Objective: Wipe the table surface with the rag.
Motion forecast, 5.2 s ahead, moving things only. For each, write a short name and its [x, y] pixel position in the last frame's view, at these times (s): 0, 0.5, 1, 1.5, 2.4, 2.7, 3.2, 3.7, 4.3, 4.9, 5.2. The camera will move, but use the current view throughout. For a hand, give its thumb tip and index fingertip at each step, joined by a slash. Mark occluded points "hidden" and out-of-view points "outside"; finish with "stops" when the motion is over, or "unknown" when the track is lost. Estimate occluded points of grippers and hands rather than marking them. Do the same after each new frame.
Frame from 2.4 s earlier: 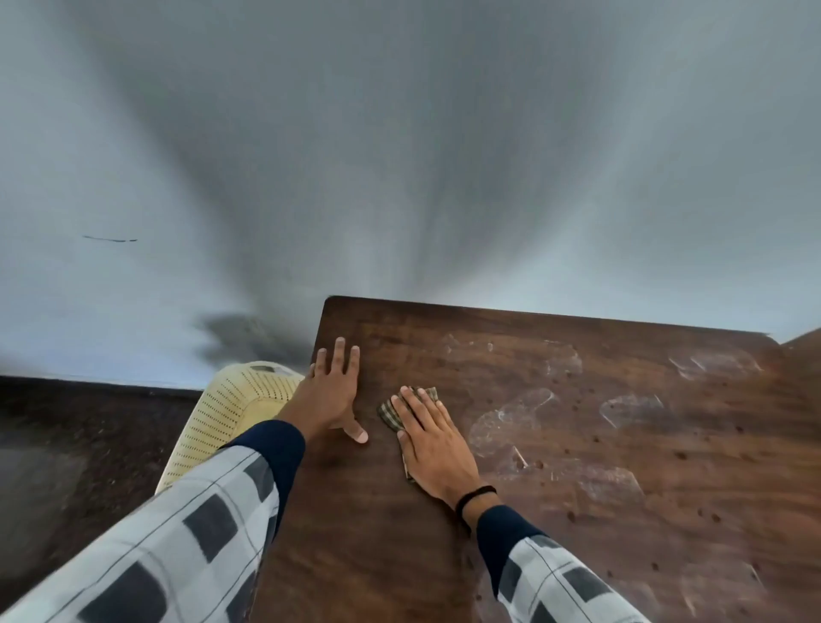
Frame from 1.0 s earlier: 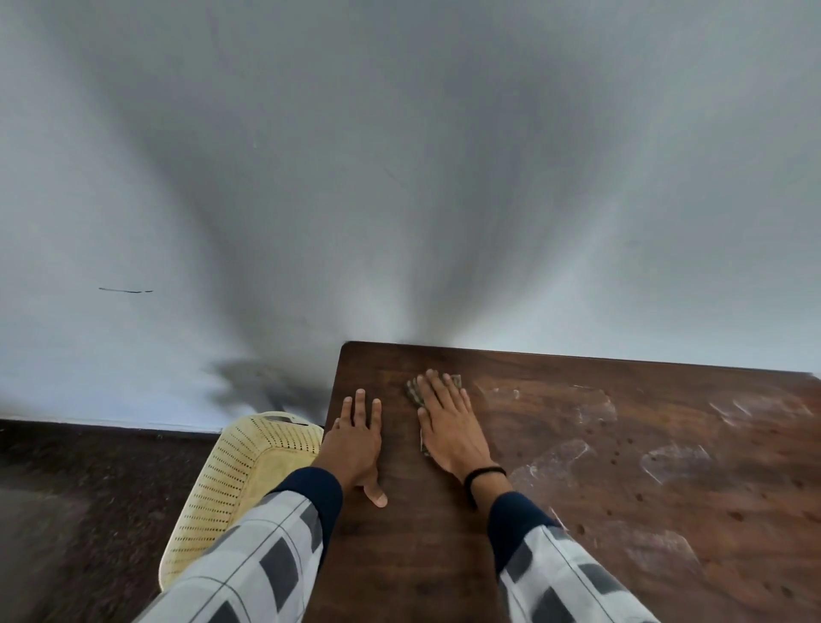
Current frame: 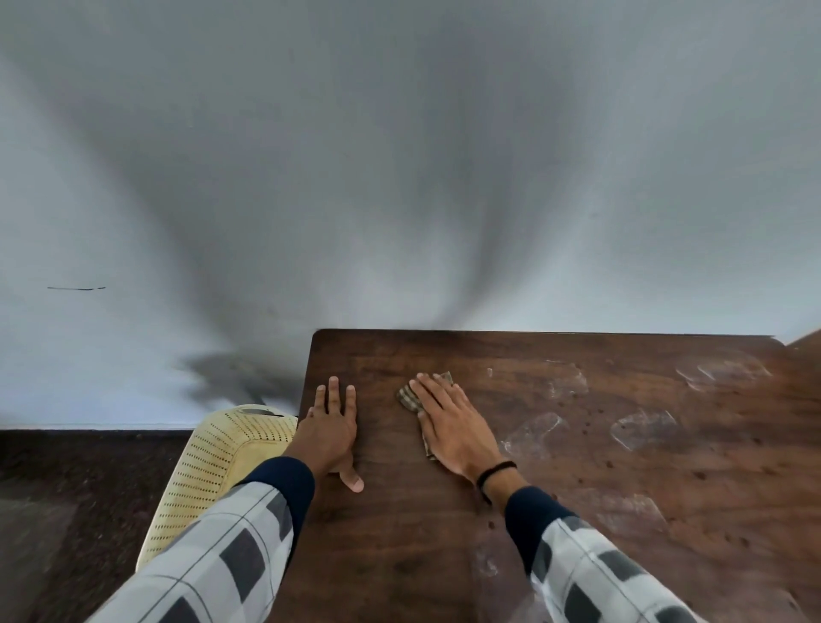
checkered brown rag: [418, 397] [417, 404] [420, 422] [432, 408] [432, 455] [463, 398] [458, 422] [453, 444] [466, 446] [458, 508] [444, 622]
right hand: [423, 410]/[417, 378] [424, 420]/[417, 386] [431, 440]/[421, 404] [439, 422]/[434, 388] [437, 476]/[431, 435] [461, 412]/[466, 381] [461, 439]/[460, 403] [461, 465]/[453, 428] [471, 465]/[469, 425] [458, 535]/[460, 489] outside/[442, 591]

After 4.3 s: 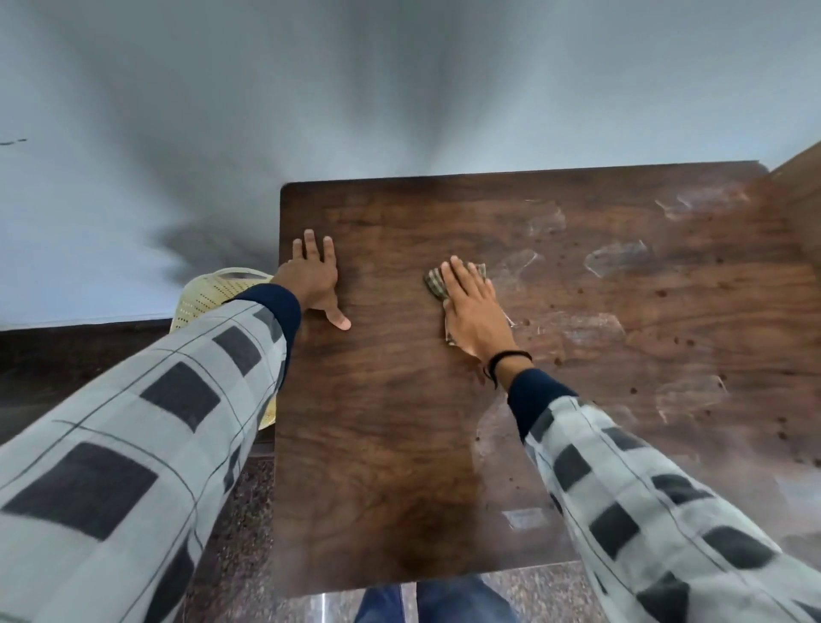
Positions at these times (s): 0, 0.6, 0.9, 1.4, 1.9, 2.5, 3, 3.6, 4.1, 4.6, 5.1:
checkered brown rag: [445, 284] [438, 335] [429, 417] [424, 455] [456, 373] [474, 426] [483, 459] [467, 483] [487, 442] [479, 494] [487, 477]
left hand: [348, 332]/[322, 238] [350, 333]/[324, 238] [350, 333]/[323, 239] [348, 332]/[322, 240] [401, 421]/[394, 321] [406, 437]/[399, 334] stops
right hand: [450, 300]/[448, 265] [439, 355]/[440, 320] [439, 436]/[427, 397] [433, 483]/[420, 441] [463, 392]/[458, 355] [478, 450]/[477, 408] [489, 483]/[488, 439] [471, 510]/[464, 466] [489, 469]/[484, 426] [489, 522]/[475, 479] [498, 508]/[481, 465]

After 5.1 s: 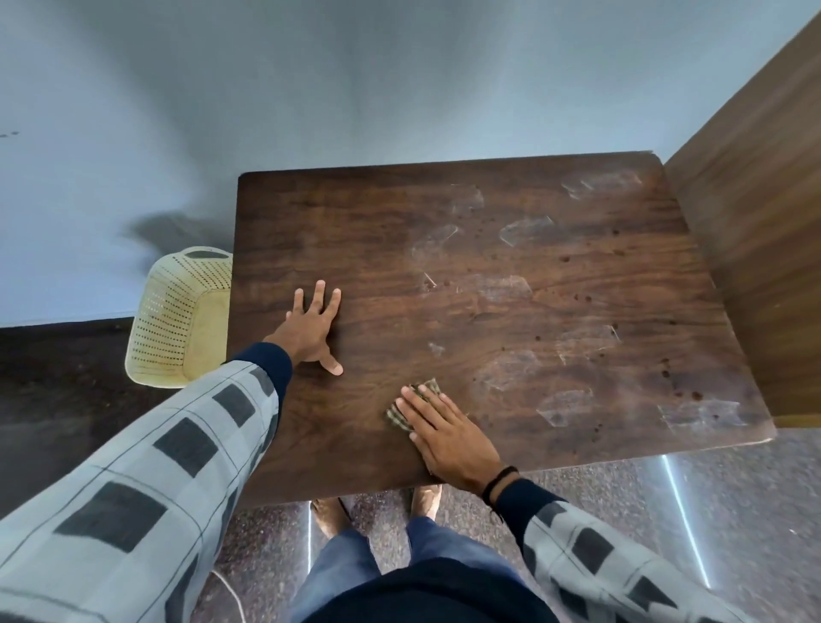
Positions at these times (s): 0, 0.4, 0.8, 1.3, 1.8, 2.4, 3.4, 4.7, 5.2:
checkered brown rag: [407, 409] [412, 339] [411, 332] [396, 316] [391, 327] [399, 288] [400, 225] [429, 175] [433, 187]
left hand: [338, 377]/[334, 292] [339, 376]/[335, 291] [340, 375]/[335, 291] [339, 375]/[334, 291] [339, 375]/[333, 291] [363, 326]/[343, 244] [352, 312]/[333, 238] stops
right hand: [415, 434]/[402, 399] [412, 359]/[410, 326] [418, 350]/[407, 316] [404, 329]/[394, 299] [399, 341]/[387, 311] [402, 303]/[399, 273] [405, 239]/[397, 213] [425, 185]/[430, 166] [429, 196]/[437, 175]

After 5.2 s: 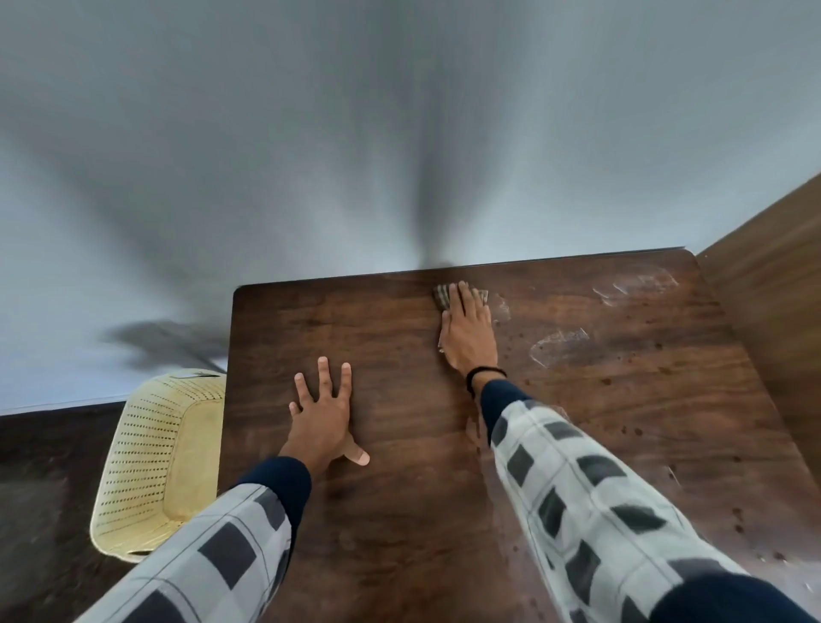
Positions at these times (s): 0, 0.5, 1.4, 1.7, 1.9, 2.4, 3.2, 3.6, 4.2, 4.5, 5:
checkered brown rag: [454, 299] [437, 350] [459, 378] [458, 409] [454, 421] [451, 514] [497, 490] [514, 505] outside [530, 559] [538, 534]
left hand: [368, 463]/[342, 365] [367, 465]/[343, 364] [365, 465]/[343, 365] [367, 465]/[345, 365] [366, 465]/[344, 366] [365, 465]/[345, 365] [366, 470]/[345, 368] [365, 471]/[345, 371] [449, 552]/[406, 443] stops
right hand: [450, 311]/[457, 285] [438, 365]/[438, 334] [457, 397]/[459, 363] [470, 432]/[455, 392] [459, 444]/[458, 407] [458, 540]/[451, 495] [499, 517]/[501, 473] [523, 529]/[524, 484] outside/[479, 608] [540, 590]/[531, 539] [547, 564]/[536, 515]

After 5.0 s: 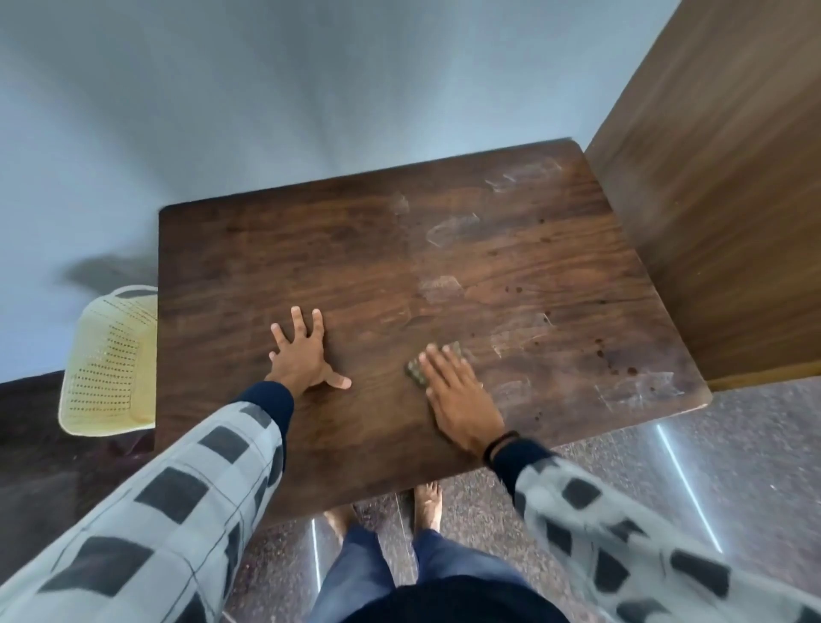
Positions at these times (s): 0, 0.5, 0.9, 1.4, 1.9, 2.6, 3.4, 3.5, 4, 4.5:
checkered brown rag: [426, 367] [429, 365] [433, 319] [423, 295] [415, 272] [403, 249] [404, 212] [376, 239] [371, 228] [365, 192]
left hand: [352, 390]/[314, 313] [351, 388]/[315, 312] [349, 388]/[314, 312] [349, 388]/[313, 313] [350, 388]/[312, 312] [356, 314]/[320, 246] [367, 290]/[333, 226] stops
right hand: [432, 388]/[425, 355] [432, 386]/[426, 353] [437, 332]/[435, 305] [423, 309]/[422, 283] [415, 288]/[411, 264] [409, 262]/[402, 238] [402, 228]/[401, 207] [383, 251]/[374, 229] [382, 240]/[367, 218] [371, 202]/[360, 181]

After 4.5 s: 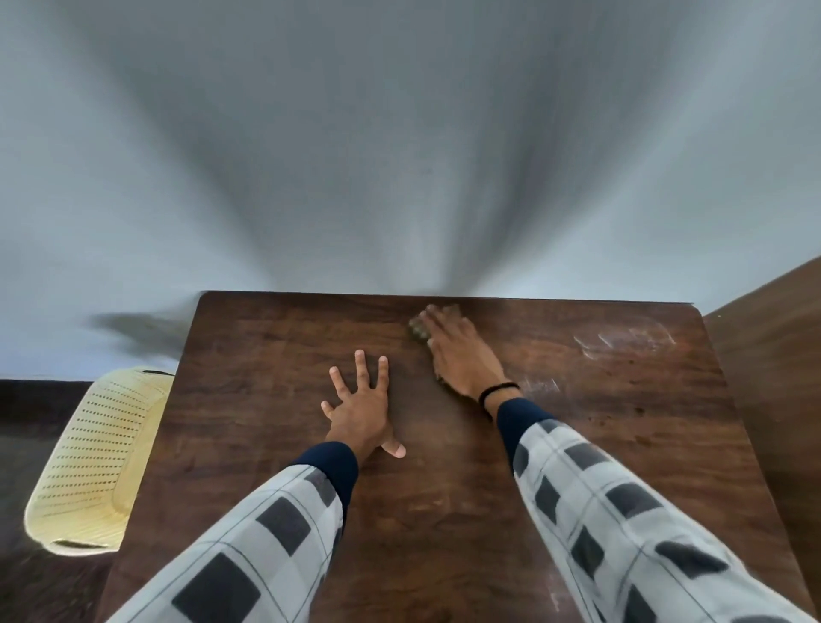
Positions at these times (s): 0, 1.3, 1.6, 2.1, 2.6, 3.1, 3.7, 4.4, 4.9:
checkered brown rag: [428, 325] [430, 373] [497, 325] [460, 379] [464, 419] [465, 463] [490, 504] [535, 483] [540, 512]
right hand: [434, 339]/[427, 310] [441, 391]/[431, 358] [493, 339]/[501, 315] [463, 399]/[464, 365] [471, 443]/[468, 406] [470, 488]/[467, 446] [508, 535]/[488, 487] [531, 508]/[538, 466] [535, 543]/[542, 500]

